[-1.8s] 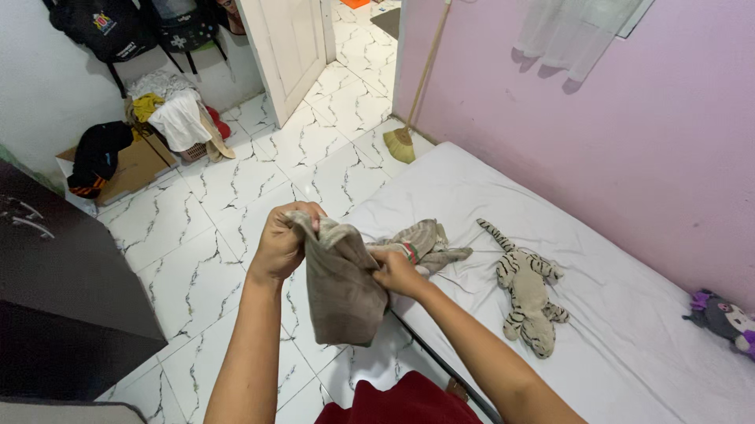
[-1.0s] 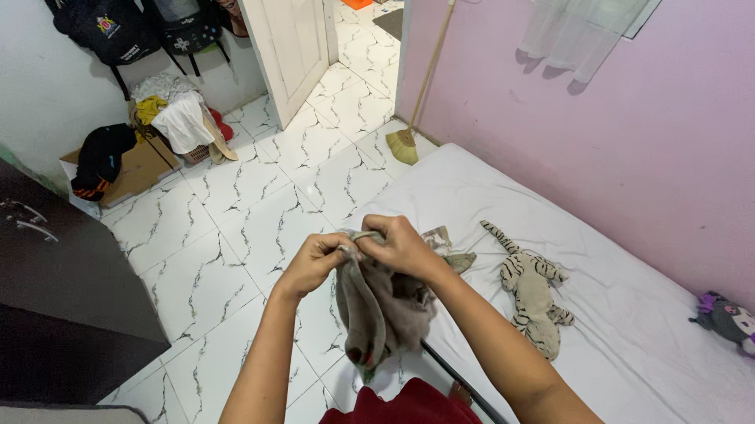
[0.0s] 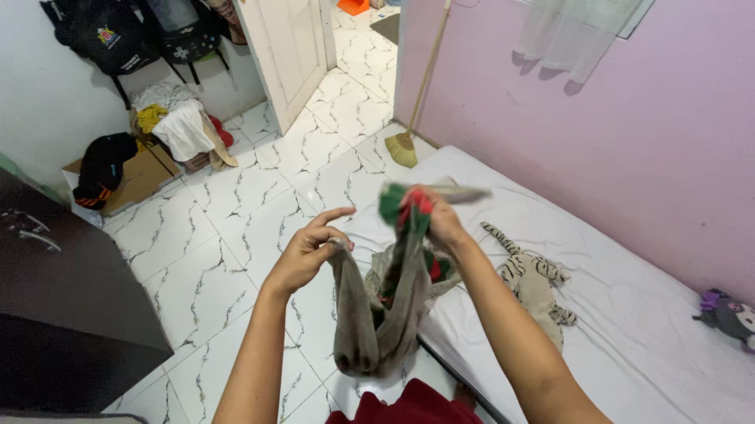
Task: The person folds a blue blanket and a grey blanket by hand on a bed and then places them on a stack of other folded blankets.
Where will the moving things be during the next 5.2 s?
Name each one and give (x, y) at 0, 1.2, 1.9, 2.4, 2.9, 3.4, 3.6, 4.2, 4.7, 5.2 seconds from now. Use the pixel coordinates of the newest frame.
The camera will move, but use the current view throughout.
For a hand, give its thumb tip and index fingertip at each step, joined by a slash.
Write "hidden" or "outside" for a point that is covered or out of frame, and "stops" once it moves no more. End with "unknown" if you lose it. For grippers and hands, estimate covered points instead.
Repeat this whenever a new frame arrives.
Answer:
grey blanket with red and green stripes: (387, 294) (400, 295) (392, 305) (396, 305) (397, 310) (394, 312) (394, 313) (398, 307) (404, 308) (405, 308)
left hand: (343, 247)/(349, 251) (356, 240)/(362, 239) (383, 258)/(388, 259) (393, 258)/(400, 260) (403, 260)/(397, 259) (407, 263)/(401, 263) (407, 258)/(404, 257) (418, 254)/(413, 250) (426, 258)/(417, 255) (431, 254)/(425, 252)
right hand: (414, 196)/(407, 204) (458, 257)/(444, 236) (407, 244)/(403, 244) (412, 262)/(409, 264) (412, 260)/(403, 253) (407, 261)/(413, 269) (414, 256)/(419, 258) (424, 252)/(426, 250) (430, 254)/(434, 250) (433, 252)/(430, 246)

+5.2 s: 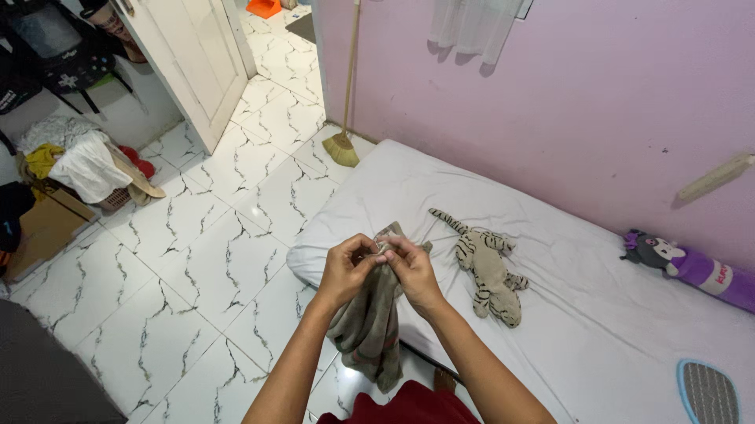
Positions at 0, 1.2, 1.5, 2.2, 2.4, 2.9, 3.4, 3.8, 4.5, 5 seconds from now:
grey blanket with red and green stripes: (369, 316) (478, 290) (526, 306) (523, 353) (501, 360) (534, 334) (557, 339) (539, 371) (541, 370) (554, 351)
left hand: (384, 256)/(378, 256) (401, 283)/(393, 285) (422, 231)/(414, 233) (521, 285)/(519, 278) (527, 301)/(526, 291) (493, 306)/(482, 302) (479, 282)/(465, 276) (519, 309)/(517, 299) (532, 325)/(514, 322) (501, 283)/(481, 281)
right hand: (386, 253)/(381, 248) (736, 191)/(721, 199) outside (615, 288)/(609, 275) (520, 305)/(516, 288) (678, 240)/(679, 241) (747, 268)/(745, 275) (612, 307)/(621, 270) (633, 269)/(630, 276) (693, 267)/(688, 272)

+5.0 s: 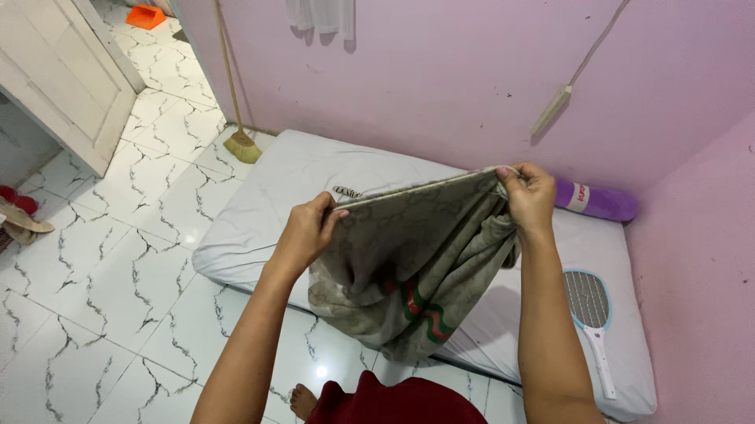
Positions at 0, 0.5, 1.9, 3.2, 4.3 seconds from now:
grey blanket with red and green stripes: (407, 261) (393, 277) (379, 289) (375, 292) (365, 297)
left hand: (347, 211)/(332, 214) (372, 216)/(370, 208) (361, 229)/(363, 222) (370, 233)/(366, 223) (357, 224)/(343, 230)
right hand: (500, 168)/(499, 173) (432, 206)/(439, 180) (403, 226)/(403, 190) (378, 240)/(369, 241) (396, 220)/(396, 220)

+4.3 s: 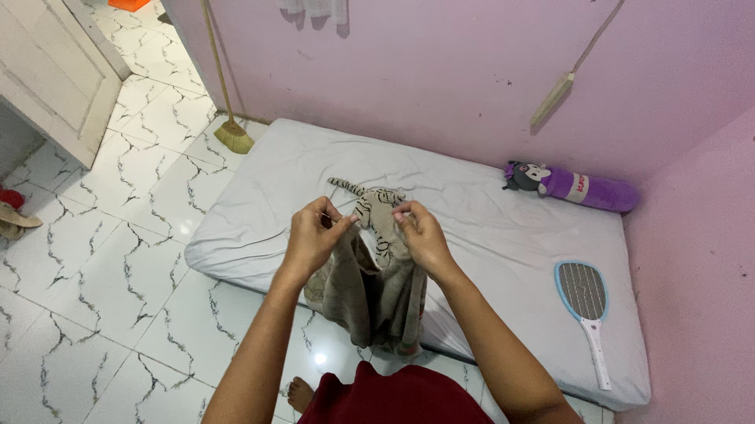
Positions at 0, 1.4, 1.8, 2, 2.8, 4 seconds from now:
grey blanket with red and green stripes: (363, 294) (374, 302) (373, 302) (373, 303) (392, 275) (394, 217)
left hand: (354, 220)/(339, 227) (377, 232)/(376, 233) (375, 235)/(373, 223) (376, 239)/(370, 221) (392, 233)/(390, 236) (349, 215)/(358, 203)
right hand: (393, 215)/(394, 215) (383, 248)/(389, 238) (383, 247)/(389, 235) (383, 244)/(391, 232) (412, 181)/(409, 169) (433, 63)/(440, 60)

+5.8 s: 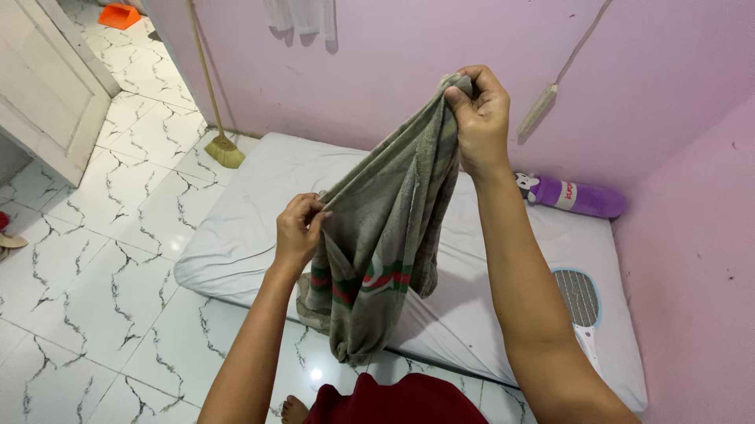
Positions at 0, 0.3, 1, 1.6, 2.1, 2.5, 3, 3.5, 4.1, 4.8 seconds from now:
grey blanket with red and green stripes: (380, 230) (386, 226) (389, 224) (390, 236) (377, 282) (388, 274) (404, 243) (406, 231) (393, 229) (400, 225)
left hand: (324, 209)/(322, 207) (336, 226)/(345, 218) (369, 225)/(365, 222) (344, 211)/(333, 208) (390, 212)/(378, 204) (392, 227)/(394, 215) (393, 254)/(387, 246) (375, 251)/(374, 245) (352, 247)/(348, 239) (336, 219)/(335, 216)
right hand: (447, 85)/(452, 82) (434, 73)/(445, 75) (423, 81)/(436, 80) (509, 102)/(501, 107) (395, 226)/(386, 205) (432, 195)/(413, 188) (460, 147)/(448, 135) (461, 129)/(448, 117) (433, 114)/(430, 114) (447, 118)/(445, 113)

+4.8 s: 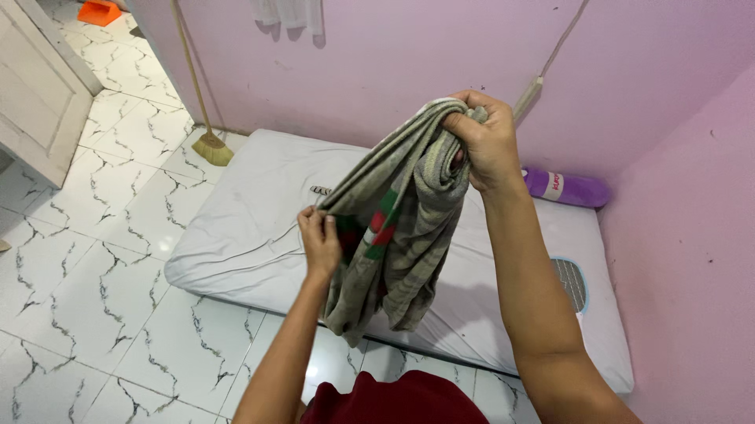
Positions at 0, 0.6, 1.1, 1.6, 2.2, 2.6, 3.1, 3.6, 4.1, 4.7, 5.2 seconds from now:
grey blanket with red and green stripes: (395, 221) (388, 222) (388, 222) (393, 218) (404, 216) (394, 224) (386, 238) (365, 290) (384, 273) (401, 226) (388, 224)
left hand: (332, 217)/(330, 214) (338, 233)/(316, 210) (304, 225)/(305, 219) (323, 236)/(327, 227) (349, 243)/(342, 231) (305, 222)/(304, 220) (316, 221)/(308, 216) (360, 226)/(351, 219) (366, 238)/(360, 222) (356, 249)/(352, 242) (317, 238)/(325, 233)
right hand: (441, 114)/(439, 110) (448, 115)/(444, 110) (454, 113)/(451, 110) (440, 107)/(438, 107) (452, 109)/(449, 106) (470, 114)/(468, 115) (453, 149)/(466, 130) (366, 233)/(359, 219) (409, 194)/(399, 189) (446, 130)/(442, 128) (448, 105)/(446, 102)

